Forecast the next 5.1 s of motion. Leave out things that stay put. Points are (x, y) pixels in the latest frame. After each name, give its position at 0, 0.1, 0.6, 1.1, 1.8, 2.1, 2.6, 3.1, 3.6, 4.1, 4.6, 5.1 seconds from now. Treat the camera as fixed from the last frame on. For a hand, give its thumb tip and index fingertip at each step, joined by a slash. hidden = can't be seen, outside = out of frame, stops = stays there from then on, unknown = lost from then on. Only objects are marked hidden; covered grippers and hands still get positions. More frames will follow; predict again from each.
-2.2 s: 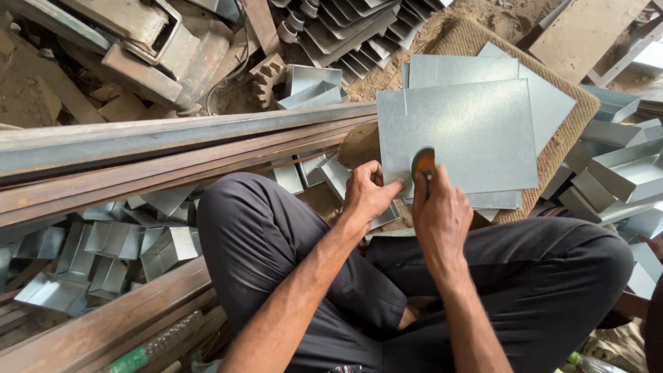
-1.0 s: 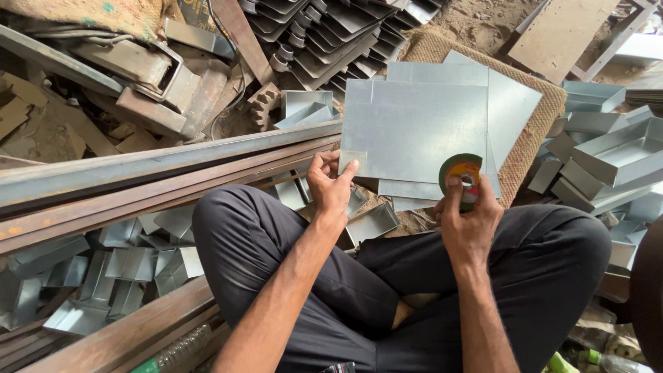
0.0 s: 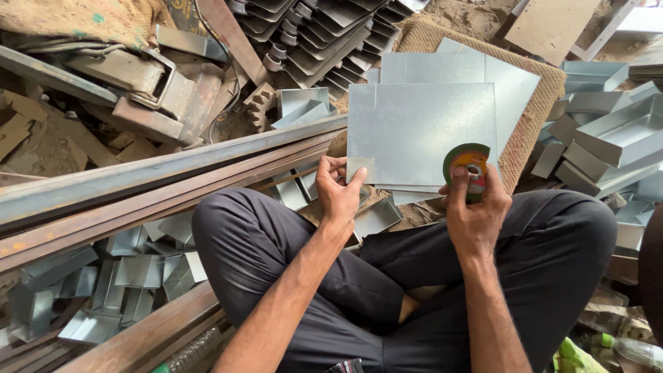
green and orange broken cutting disc: (468, 171) (467, 170) (461, 173) (439, 165) (380, 147) (359, 146) (386, 145) (359, 139) (355, 146) (362, 144) (364, 148) (374, 149)
scribed galvanized metal sheet: (422, 135) (422, 135) (434, 142) (433, 143) (436, 137) (440, 138) (432, 134) stops
left hand: (365, 169)/(347, 163) (364, 168)/(348, 161) (372, 168)/(355, 158) (374, 169)/(356, 159) (377, 164)/(361, 160) (379, 165)/(361, 161) (375, 162)/(358, 158) (375, 163)/(355, 158) (373, 166)/(357, 158) (374, 164)/(355, 156) (375, 165)/(368, 159) (374, 165)/(368, 161)
right hand: (457, 166)/(459, 168) (455, 165)/(457, 170) (451, 168)/(451, 171) (436, 164)/(437, 162) (384, 153)/(384, 146) (368, 151)/(368, 145) (388, 152)/(390, 146) (365, 148)/(369, 145) (365, 153)/(362, 145) (368, 151)/(367, 145) (374, 154)/(369, 146) (384, 155)/(379, 150)

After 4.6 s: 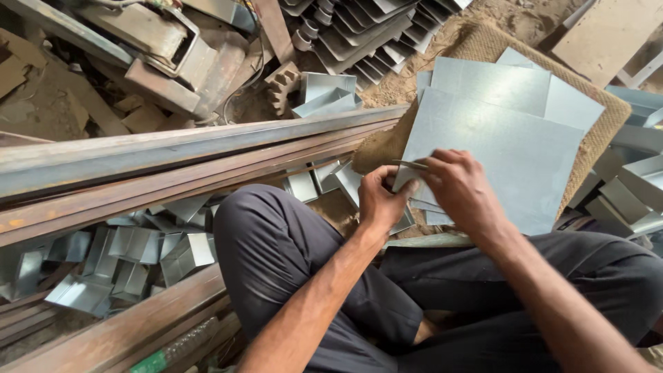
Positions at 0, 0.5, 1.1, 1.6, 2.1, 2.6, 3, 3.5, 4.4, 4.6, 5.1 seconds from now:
green and orange broken cutting disc: (411, 165) (420, 167) (393, 165) (392, 166) (391, 166) (389, 171) (386, 174) (395, 176) (403, 176) (403, 174) (530, 152)
small square metal template: (406, 179) (405, 179) (398, 183) (399, 182) (398, 182) (395, 184) (394, 188) (398, 188) (399, 186) (405, 184) (390, 163)
scribed galvanized metal sheet: (491, 161) (488, 161) (485, 164) (488, 163) (489, 159) (482, 159) (481, 165) (485, 164) (483, 160) (495, 159) (467, 157)
left hand: (416, 182)/(409, 175) (415, 183)/(407, 177) (410, 184)/(404, 175) (409, 186)/(406, 179) (407, 188)/(404, 180) (408, 186)/(401, 180) (407, 192)/(401, 184) (410, 193)/(404, 184) (416, 184)/(406, 181) (419, 186)/(411, 182) (382, 162)/(379, 160)
right hand: (422, 173)/(417, 164) (430, 176)/(425, 168) (413, 173)/(405, 168) (418, 175)/(407, 165) (417, 178)/(406, 165) (413, 179)/(403, 168) (411, 180)/(400, 168) (417, 186)/(403, 170) (427, 182)/(415, 170) (425, 179)/(414, 166) (515, 158)/(519, 148)

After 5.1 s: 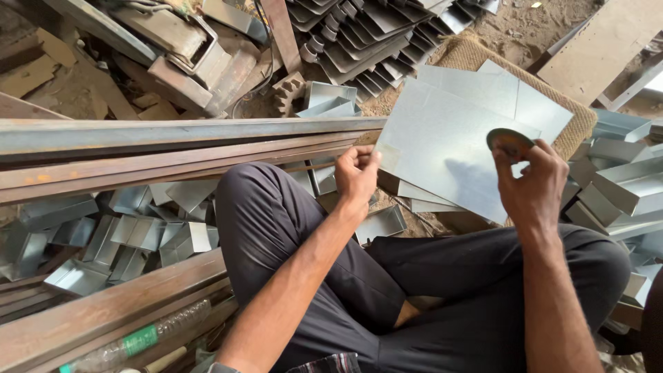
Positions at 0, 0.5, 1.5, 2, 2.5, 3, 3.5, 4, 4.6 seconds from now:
green and orange broken cutting disc: (511, 145) (506, 141) (526, 157) (530, 160) (535, 164) (531, 162) (536, 160) (547, 181) (523, 209)
small square metal template: (386, 156) (374, 153) (357, 152) (357, 154) (358, 157) (356, 158) (353, 156) (377, 161) (398, 168)
scribed galvanized metal sheet: (456, 150) (456, 153) (461, 157) (459, 158) (460, 159) (453, 159) (465, 148) (499, 128) (463, 140)
left hand: (379, 155)/(376, 154) (371, 150)/(372, 166) (359, 168)/(354, 151) (358, 173)/(355, 155) (358, 166)/(356, 157) (358, 167)/(355, 159) (356, 168)/(352, 157) (379, 164)/(375, 162) (398, 168)/(399, 158)
right hand: (497, 150)/(501, 141) (495, 143)/(498, 137) (516, 160)/(526, 163) (525, 172)/(529, 173) (525, 168)/(529, 165) (528, 166)/(530, 160) (537, 163)/(533, 157) (555, 180)/(544, 171) (522, 202)/(520, 195)

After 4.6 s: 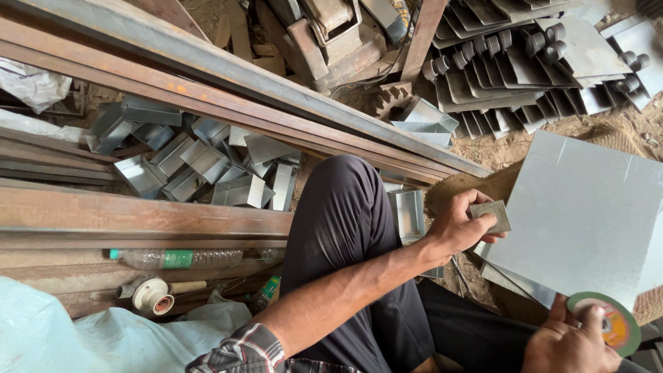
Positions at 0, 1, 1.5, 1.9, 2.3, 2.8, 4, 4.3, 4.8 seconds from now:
green and orange broken cutting disc: (604, 322) (577, 343) (606, 346) outside (633, 306) (624, 300) (577, 279) (572, 277) (572, 272)
small square metal template: (490, 218) (473, 200) (460, 198) (466, 199) (464, 203) (462, 213) (487, 222) stops
scribed galvanized metal sheet: (575, 223) (558, 225) (564, 218) (570, 213) stops
left hand: (491, 218)/(495, 209) (473, 203)/(476, 191) (462, 201)/(461, 194) (458, 205)/(472, 185) (460, 208)/(461, 192) (458, 213)/(459, 199) (479, 215)/(476, 212) (478, 216)/(476, 212) (482, 209)/(478, 206)
right hand: (608, 315)/(606, 306) (576, 334)/(589, 328) (594, 333)/(625, 319) (657, 315)/outside (622, 311)/outside (614, 304)/(658, 282) (565, 282)/(617, 263) (566, 278)/(623, 262) (564, 274)/(615, 261)

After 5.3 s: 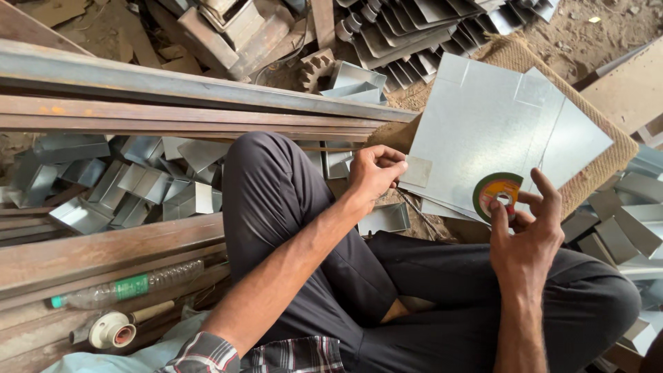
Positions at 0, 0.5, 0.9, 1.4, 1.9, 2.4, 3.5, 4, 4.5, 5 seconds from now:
green and orange broken cutting disc: (498, 198) (501, 196) (473, 197) (419, 191) (409, 186) (401, 186) (415, 198) (421, 197) (480, 192) (473, 173)
small square metal template: (416, 171) (417, 173) (418, 174) (419, 173) (404, 178) (400, 174) (423, 180) (424, 179) (422, 179) (417, 177)
left hand: (405, 165)/(403, 160) (406, 167)/(405, 163) (408, 166)/(406, 163) (411, 169)/(406, 166) (397, 173)/(392, 171) (393, 174)/(389, 167) (411, 181)/(425, 168) (413, 182)/(412, 154) (409, 171)/(407, 162) (405, 161)/(403, 164)
right hand: (497, 201)/(539, 171) (501, 199)/(542, 170) (482, 204)/(488, 192) (430, 195)/(428, 184) (419, 201)/(412, 184) (414, 200)/(407, 184) (425, 205)/(425, 194) (433, 204)/(434, 194) (477, 196)/(498, 179) (411, 200)/(432, 164)

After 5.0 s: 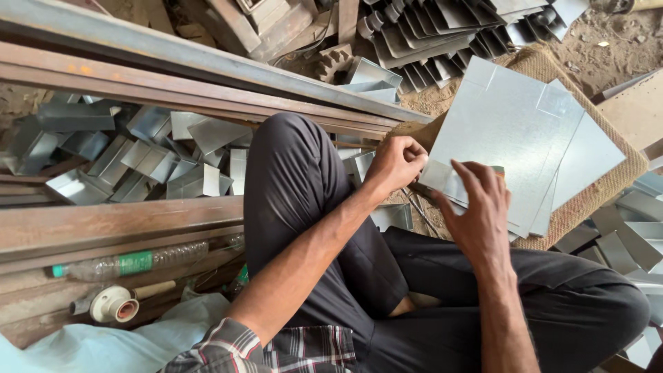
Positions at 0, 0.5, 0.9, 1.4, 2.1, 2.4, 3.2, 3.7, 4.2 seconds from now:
green and orange broken cutting disc: (497, 174) (500, 191) stops
small square metal template: (436, 174) (434, 178) (435, 178) (437, 177) (431, 182) (433, 180) (439, 178) (426, 180) (422, 179)
left hand: (425, 157)/(423, 160) (431, 157)/(425, 159) (422, 154)/(424, 157) (439, 173)/(426, 169) (426, 178)/(419, 173) (426, 180)/(415, 176) (436, 176)/(429, 169) (418, 168)/(413, 163) (413, 167)/(411, 162)
right hand: (431, 196)/(456, 161) (423, 190)/(437, 160) (420, 194)/(439, 160) (484, 180)/(503, 159) (433, 199)/(444, 166) (429, 199)/(445, 161) (430, 196)/(445, 163) (427, 196)/(440, 166) (416, 192)/(441, 165)

